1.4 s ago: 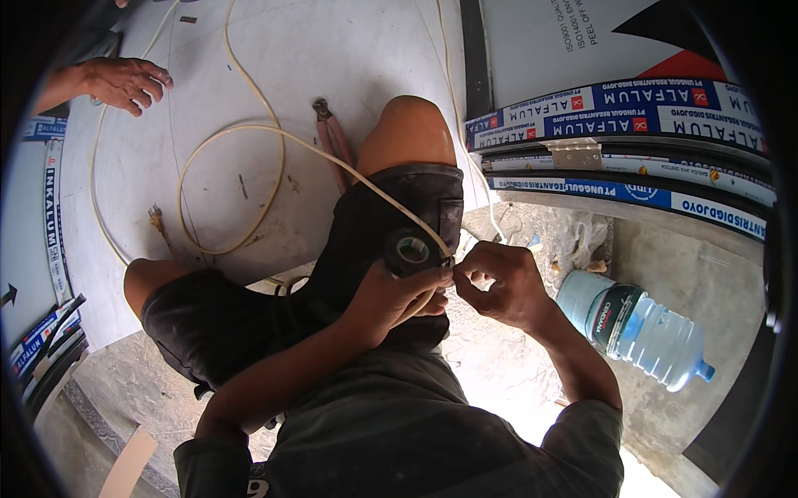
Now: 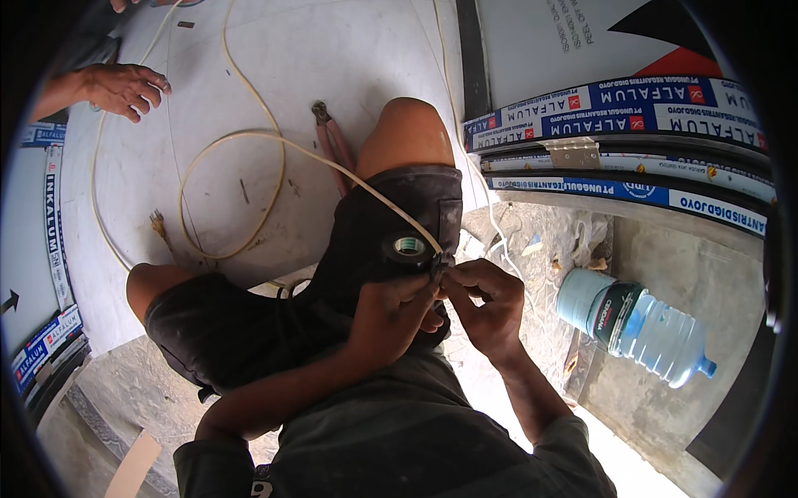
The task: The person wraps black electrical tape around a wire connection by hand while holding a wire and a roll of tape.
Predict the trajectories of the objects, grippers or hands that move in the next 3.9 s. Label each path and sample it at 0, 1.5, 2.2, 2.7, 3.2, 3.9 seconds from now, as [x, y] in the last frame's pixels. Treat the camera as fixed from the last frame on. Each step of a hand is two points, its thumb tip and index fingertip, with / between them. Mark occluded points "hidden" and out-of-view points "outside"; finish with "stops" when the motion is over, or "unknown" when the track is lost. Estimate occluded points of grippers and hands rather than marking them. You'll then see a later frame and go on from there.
roll of black electrical tape: [408, 250] [392, 252] [355, 240] [350, 248] [330, 260] [300, 258]
cream electrical cable with splice: [441, 259] [420, 268] [391, 253] [381, 263] [364, 269] [329, 263]
left hand: [435, 286]/[440, 284] [418, 288]/[413, 308] [397, 287]/[394, 296] [374, 297]/[376, 302] [369, 312]/[365, 310] [327, 298]/[345, 307]
right hand: [445, 282]/[445, 276] [416, 279]/[412, 289] [394, 266]/[391, 278] [374, 285]/[371, 288] [360, 283]/[360, 290] [333, 271]/[330, 282]

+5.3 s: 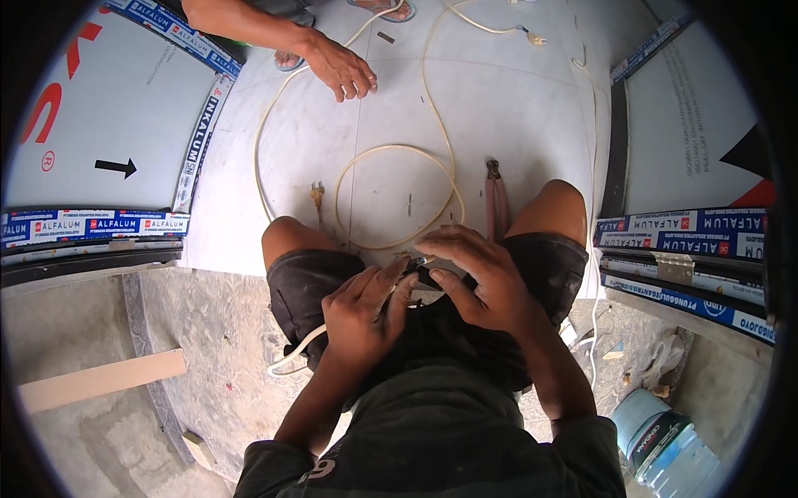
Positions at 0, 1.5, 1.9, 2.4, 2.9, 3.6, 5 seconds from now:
roll of black electrical tape: [428, 276] [425, 273] [433, 286] [441, 288] [429, 274] [441, 279] [474, 305]
cream electrical cable with splice: [416, 263] [402, 250] [401, 245] [405, 243] [404, 238] [441, 264] [453, 273]
left hand: [408, 280]/[402, 259] [393, 265]/[395, 256] [393, 259]/[396, 254] [388, 250]/[399, 247] [385, 240]/[396, 244] [425, 288]/[434, 271] [442, 292]/[440, 294]
right hand: [433, 271]/[434, 240] [406, 278]/[423, 263] [413, 286]/[433, 275] [417, 292]/[439, 277] [415, 298]/[438, 278] [431, 234]/[450, 208] [461, 318]/[475, 286]

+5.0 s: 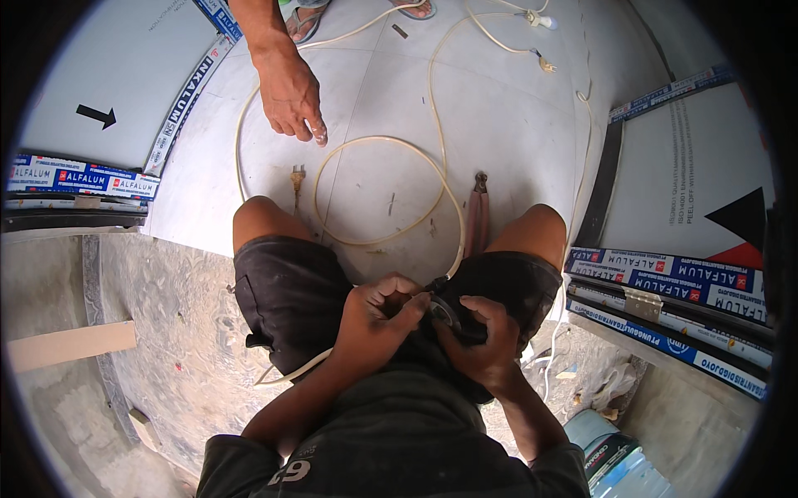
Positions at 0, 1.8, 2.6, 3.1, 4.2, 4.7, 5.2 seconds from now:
roll of black electrical tape: [454, 316] [427, 294] [454, 301] [473, 307] [471, 291] [451, 300] [445, 279]
cream electrical cable with splice: [439, 283] [434, 304] [444, 316] [441, 305] [447, 295] [469, 312] [457, 319]
left hand: [425, 300]/[423, 302] [427, 316]/[420, 305] [440, 331]/[437, 322] [437, 317]/[426, 310] [443, 306]/[431, 304] [455, 326]/[451, 321] [457, 330]/[455, 319]
right hand: [438, 327]/[457, 298] [444, 309]/[441, 294] [423, 295]/[424, 262] [470, 335]/[465, 284] [464, 312]/[467, 274] [494, 313]/[514, 281] [447, 289]/[454, 259]

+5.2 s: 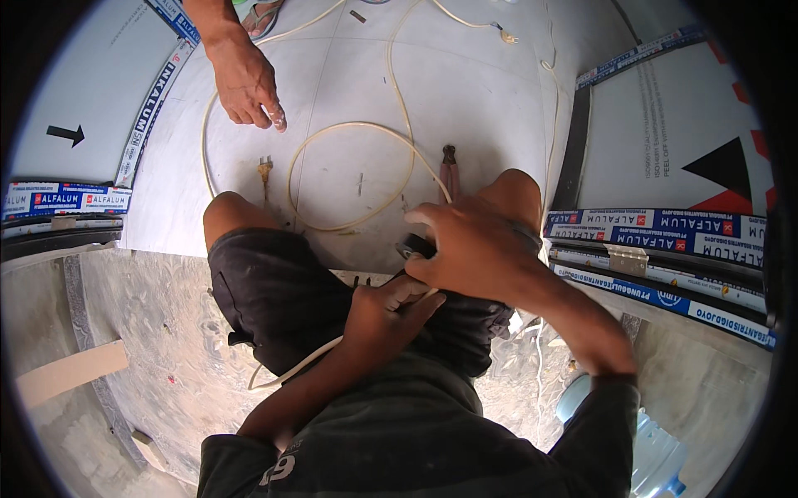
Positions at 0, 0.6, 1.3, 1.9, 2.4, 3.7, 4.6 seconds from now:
roll of black electrical tape: [416, 249] [471, 302] [466, 297] [462, 293] [441, 280] [434, 260] [464, 286]
cream electrical cable with splice: [435, 290] [451, 276] [456, 296] [442, 266] [452, 290] [447, 290] [438, 277]
left hand: [437, 301]/[433, 290] [441, 294]/[439, 287] [447, 311]/[438, 305] [428, 283]/[426, 288] [443, 306]/[438, 305] [442, 305]/[439, 301] [424, 303]/[421, 304]
right hand: [420, 259]/[425, 229] [455, 309]/[480, 285] [435, 285]/[442, 272] [452, 306]/[474, 265] [451, 258]/[459, 236] [428, 247]/[442, 230] [445, 295]/[469, 258]

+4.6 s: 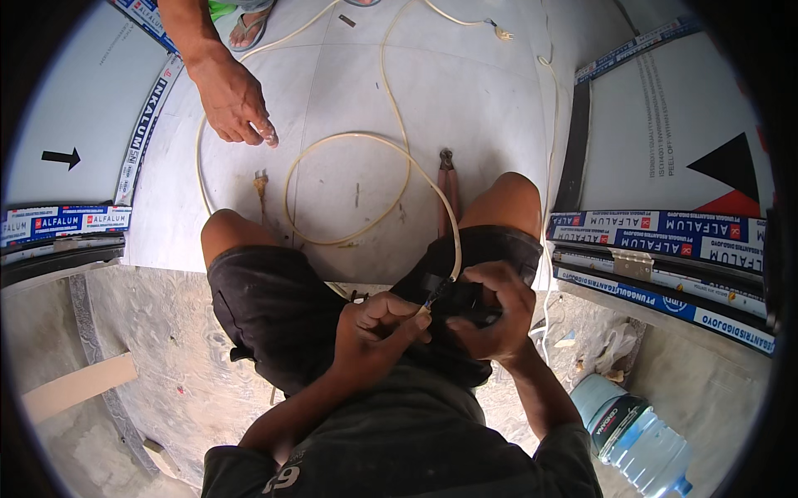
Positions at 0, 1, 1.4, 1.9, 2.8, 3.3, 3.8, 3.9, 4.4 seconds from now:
roll of black electrical tape: [464, 301] [474, 274] [481, 282] [443, 308] [446, 291] [459, 328] [443, 327] stops
cream electrical cable with splice: [438, 293] [439, 301] [449, 292] [426, 296] [427, 313] [431, 314] [427, 312] stops
left hand: [423, 319]/[420, 320] [431, 313]/[427, 317] [442, 276]/[443, 298] [427, 299]/[420, 303] [423, 316]/[411, 301] [428, 321]/[435, 313] [427, 328]/[421, 303] [428, 327]/[422, 309] [408, 319]/[417, 302]
right hand: [444, 310]/[468, 273] [469, 274]/[472, 251] [474, 290]/[483, 264] [453, 305]/[459, 286] [440, 304]/[442, 263] [449, 335]/[477, 315] [450, 318]/[457, 297] [440, 319]/[437, 297] [436, 302]/[427, 296]

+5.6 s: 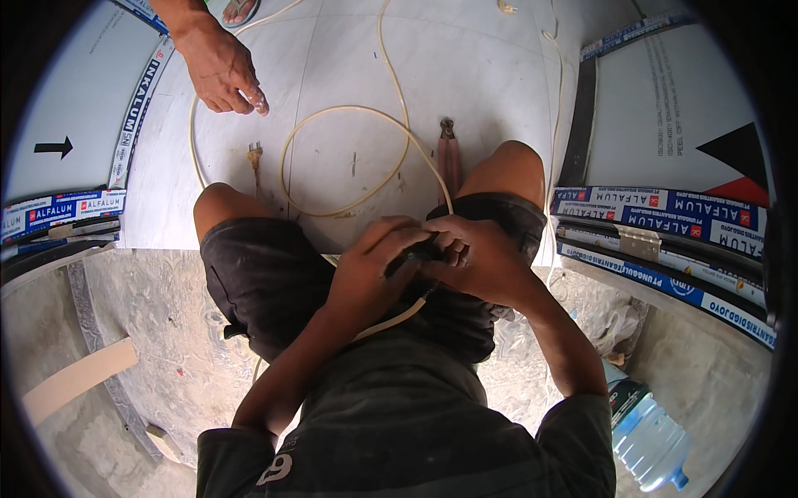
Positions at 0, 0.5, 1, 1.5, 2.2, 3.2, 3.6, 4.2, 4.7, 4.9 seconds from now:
roll of black electrical tape: [418, 254] [462, 253] [442, 273] [457, 301] [424, 248] [421, 298] [418, 290] [414, 279] [418, 272] [441, 258]
cream electrical cable with splice: [431, 290] [438, 275] [426, 265] [446, 285] [443, 285] [438, 280] [441, 278] [439, 283] [437, 284] [444, 299]
left hand: [422, 262]/[428, 241] [434, 274]/[440, 282] [430, 278]/[419, 268] [445, 298]/[431, 285] [442, 302]/[435, 290] [437, 297]/[429, 286] [442, 309]/[435, 289] [409, 283]/[413, 252] [415, 266]/[427, 231] [433, 261]/[435, 219]
right hand: [432, 269]/[425, 226] [461, 264]/[460, 221] [454, 292]/[472, 266] [410, 251]/[426, 235] [424, 277]/[431, 265] [448, 293]/[447, 276] [431, 275]/[429, 287] [439, 262]/[430, 273] [454, 263]/[450, 236] [444, 277]/[442, 240]

